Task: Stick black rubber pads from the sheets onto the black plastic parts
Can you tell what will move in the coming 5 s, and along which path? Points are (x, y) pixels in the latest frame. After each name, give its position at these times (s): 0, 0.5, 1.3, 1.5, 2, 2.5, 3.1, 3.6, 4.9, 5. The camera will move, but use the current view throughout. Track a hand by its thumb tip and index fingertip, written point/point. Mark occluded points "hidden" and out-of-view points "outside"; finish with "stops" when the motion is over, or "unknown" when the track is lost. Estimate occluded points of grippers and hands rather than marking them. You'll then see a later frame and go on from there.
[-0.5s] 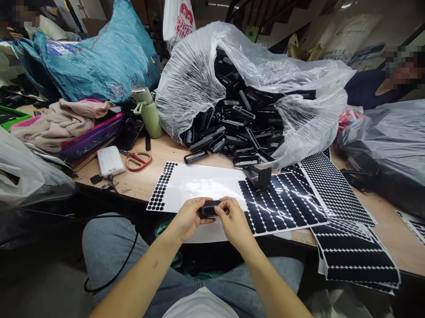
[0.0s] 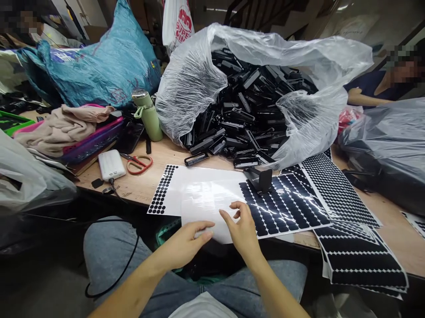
black oblong plastic part: (196, 159) (189, 162) (190, 186) (196, 193) (201, 198) (221, 206) (222, 209) (222, 212) hidden hidden
left hand: (208, 219)/(212, 214) (180, 161)/(183, 160) (190, 178)/(193, 174) (194, 186)/(199, 181) (200, 191)/(204, 185) (214, 199)/(216, 196) (220, 200)/(222, 198) (221, 203)/(223, 200) (217, 258)/(223, 257) (221, 259)/(225, 262)
right hand: (224, 210)/(230, 207) (165, 203)/(164, 203) (207, 185)/(207, 189) (210, 189)/(210, 193) (214, 194)/(215, 197) (248, 214)/(250, 215) (233, 209)/(233, 214) (230, 211)/(229, 217) (237, 237)/(229, 217) (245, 231)/(229, 216)

